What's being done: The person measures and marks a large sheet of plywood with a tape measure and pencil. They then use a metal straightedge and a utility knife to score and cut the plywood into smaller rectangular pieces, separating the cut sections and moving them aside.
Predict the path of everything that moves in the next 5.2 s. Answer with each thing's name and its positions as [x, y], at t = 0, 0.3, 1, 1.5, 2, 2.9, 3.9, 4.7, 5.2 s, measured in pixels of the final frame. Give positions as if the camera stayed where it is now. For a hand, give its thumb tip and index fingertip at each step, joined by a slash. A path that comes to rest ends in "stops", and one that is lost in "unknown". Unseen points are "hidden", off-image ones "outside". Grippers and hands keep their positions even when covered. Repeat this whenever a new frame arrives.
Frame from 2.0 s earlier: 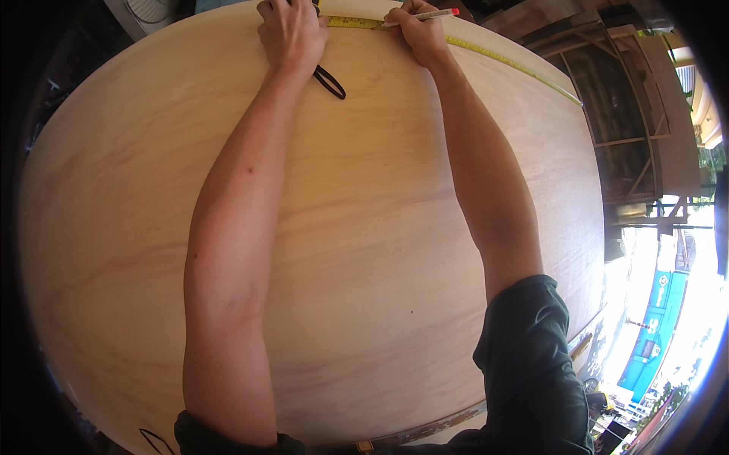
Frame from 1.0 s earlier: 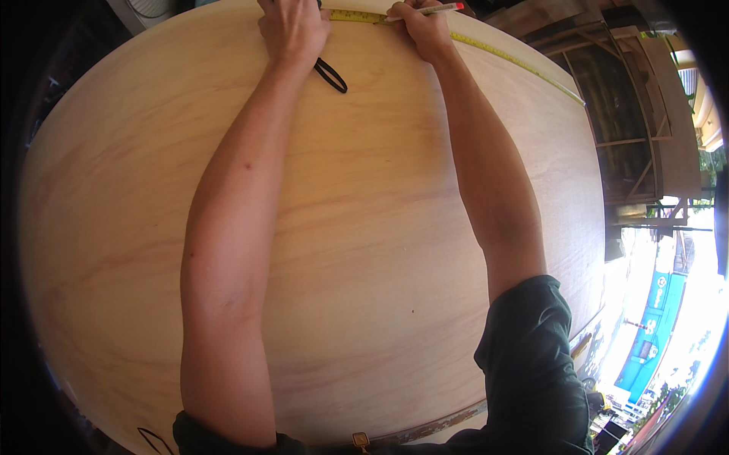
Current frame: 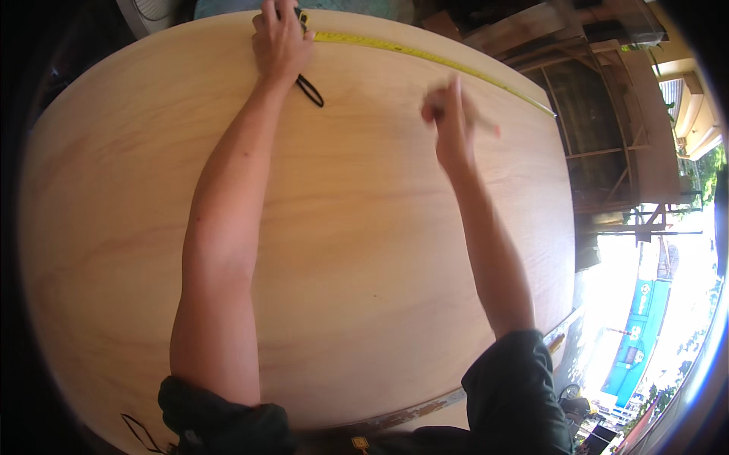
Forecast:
black and yellow tape measure: [298, 19] [315, 41] outside hidden hidden hidden hidden [99, 389] [106, 425]
marking pencil with red end: [469, 116] [524, 394] outside outside outside hidden hidden hidden hidden
left hand: [309, 30]/[295, 6] [329, 52]/[289, 12] outside/[245, 445] outside unknown
right hand: [457, 82]/[432, 104] [527, 376]/[500, 380] outside/[513, 453] outside unknown

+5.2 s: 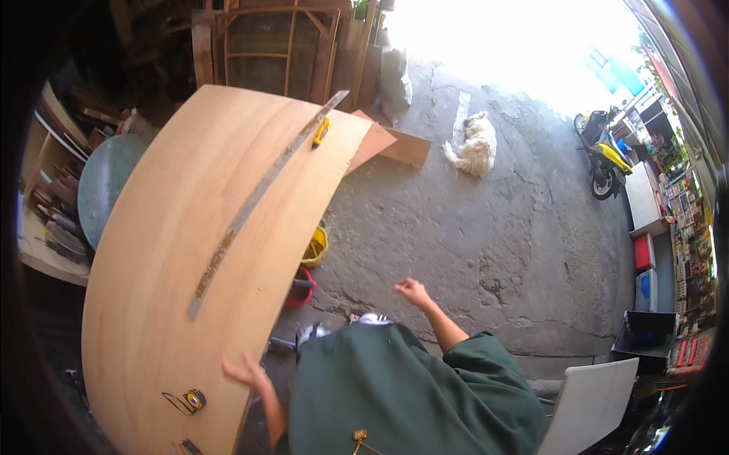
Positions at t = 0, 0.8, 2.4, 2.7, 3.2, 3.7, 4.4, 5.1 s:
large pale plywood sheet: [177, 273] [189, 256] [181, 278] [173, 279] [174, 284] [187, 291] [188, 285] [191, 279]
reddish plywood strip: [367, 139] [374, 145] [417, 199] [424, 216] [399, 283] [313, 320] [295, 303] [293, 301]
left hand: [241, 352]/[223, 356] [313, 220]/[317, 226] [267, 300]/[279, 298] [238, 336]/[250, 321] [239, 329]/[256, 320] [250, 326]/[268, 322] [257, 330]/[270, 325] [253, 335]/[266, 329]
right hand: [394, 287]/[399, 284] [393, 139]/[396, 136] [528, 260]/[525, 258] [521, 274]/[518, 272] [533, 344]/[531, 337] [448, 347]/[449, 342] [313, 302]/[315, 302] [300, 284]/[293, 289]

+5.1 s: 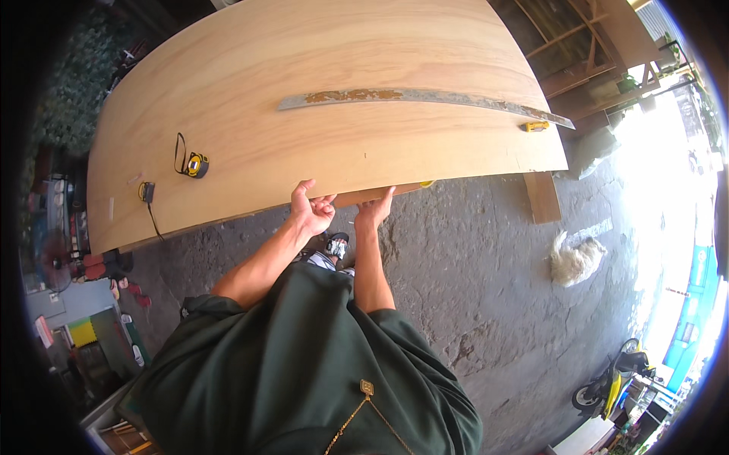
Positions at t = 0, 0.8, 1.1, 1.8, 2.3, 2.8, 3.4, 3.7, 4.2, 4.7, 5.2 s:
reddish plywood strip: [374, 193] [376, 191] [369, 192] [364, 193] [362, 192] [352, 192] [359, 201] [358, 204] [352, 192] hidden hidden
left hand: [312, 178]/[326, 185] [309, 179]/[324, 186] [308, 181]/[323, 189] [317, 186]/[322, 195] [284, 188]/[291, 194] [287, 187]/[291, 190] [290, 189]/[291, 190] [291, 188]/[293, 191] [295, 189]/[297, 192] [303, 194]/[301, 192] [307, 195]/[307, 200]
right hand: [391, 189]/[379, 184] [407, 186]/[395, 177] [405, 185]/[394, 177] [388, 190]/[374, 185] [379, 188]/[386, 187] [362, 190]/[368, 189] [370, 213]/[376, 202] [366, 220]/[368, 210] [358, 189]/[365, 175] [366, 184]/[363, 182] [366, 184]/[364, 191]

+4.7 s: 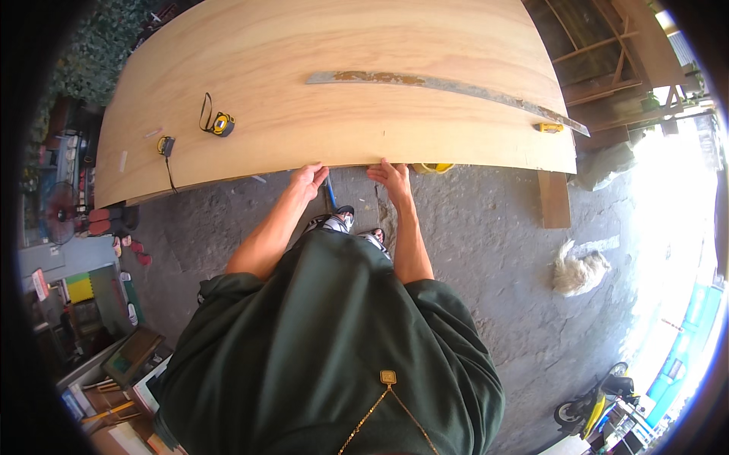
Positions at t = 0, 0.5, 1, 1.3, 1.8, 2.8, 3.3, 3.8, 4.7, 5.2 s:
rusty metal straightedge: [456, 86] [456, 86] [456, 86] [456, 86] [456, 86] [456, 86] [456, 86] [463, 102] [393, 72] [396, 90]
left hand: [319, 163]/[318, 161] [323, 164]/[323, 169] [306, 185]/[298, 189] [346, 271]/[364, 267] [326, 165]/[314, 137] [537, 244]/[546, 234] [342, 101]/[336, 88] [346, 97]/[354, 81] [373, 170]/[361, 167] [386, 163]/[372, 155]
right hand: [384, 159]/[380, 157] [383, 159]/[380, 167] [423, 277]/[419, 282] [408, 285]/[405, 287] [400, 172]/[415, 159] [494, 303]/[487, 307] [518, 217]/[515, 222] [468, 257]/[464, 260] [419, 217]/[420, 216] [393, 195]/[408, 200]

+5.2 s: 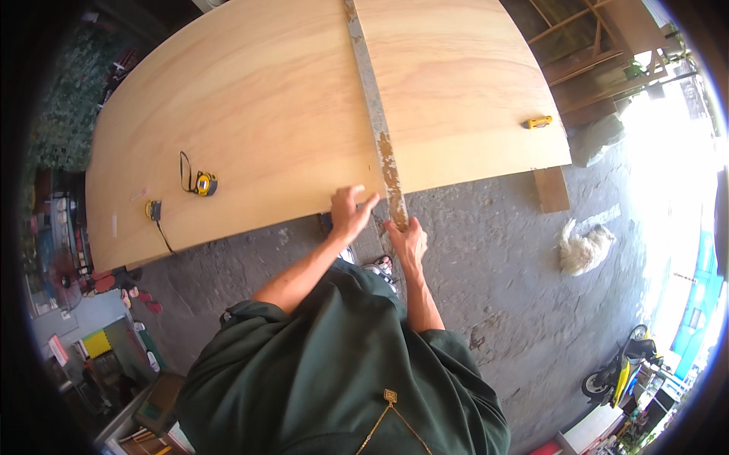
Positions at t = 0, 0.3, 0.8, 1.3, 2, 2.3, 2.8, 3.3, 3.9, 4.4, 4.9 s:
rusty metal straightedge: [374, 108] [348, 113] [340, 116] [338, 129] [341, 124] [337, 109] [340, 103] [343, 110] [348, 115] stops
yellow utility knife: [538, 122] [538, 122] [538, 122] [538, 122] [538, 122] [538, 122] [538, 122] [538, 122] [530, 101] [412, 71] [352, 48]
left hand: [377, 197]/[360, 189] [346, 74]/[316, 66] [344, 68]/[321, 55] [336, 62]/[316, 49] [341, 63]/[319, 50] [340, 66]/[318, 54] [343, 66]/[320, 53] [336, 119]/[335, 85] [335, 117]/[334, 98] [339, 113]/[336, 91] [340, 118]/[339, 103]
right hand: [390, 225]/[406, 226] [365, 232]/[382, 240] [357, 228]/[379, 212] [356, 227]/[375, 212] [355, 228]/[374, 213] [357, 229]/[373, 215] [356, 230]/[374, 216] [542, 152]/[544, 131] [525, 106]/[528, 107] [412, 71]/[406, 74] [353, 57]/[360, 47]

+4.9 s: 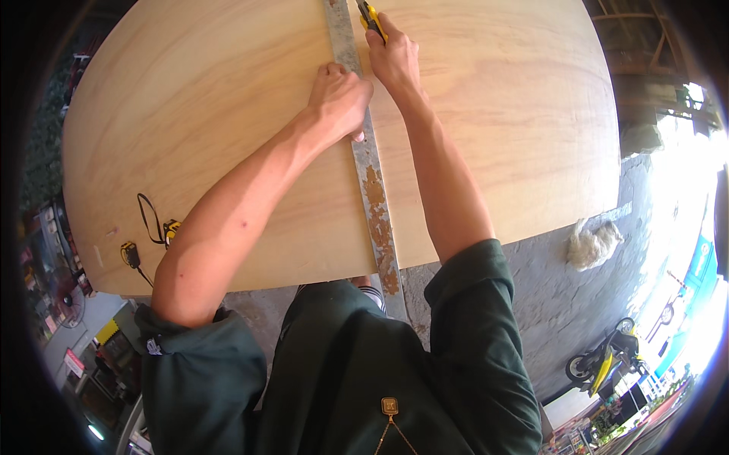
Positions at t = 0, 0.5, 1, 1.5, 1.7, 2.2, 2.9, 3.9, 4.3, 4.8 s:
yellow utility knife: [371, 20] [360, 21] [362, 41] [381, 127] [388, 163] [401, 236] [429, 280] [358, 18] [361, 43] [386, 162]
left hand: [348, 134]/[347, 109] [351, 133]/[352, 102] [354, 136]/[346, 99] [351, 129]/[340, 96] [353, 133]/[342, 95] [351, 128]/[344, 87] [350, 135]/[340, 86] [354, 137]/[345, 105] [355, 136]/[347, 104] [351, 131]/[343, 94]
right hand: [371, 34]/[382, 15] [363, 31]/[369, 19] [368, 57]/[371, 62] [389, 147]/[391, 125] [397, 188]/[400, 162] [406, 268]/[414, 237] [431, 310]/[443, 280] [364, 32]/[366, 22] [372, 63]/[371, 56] [392, 195]/[396, 162]

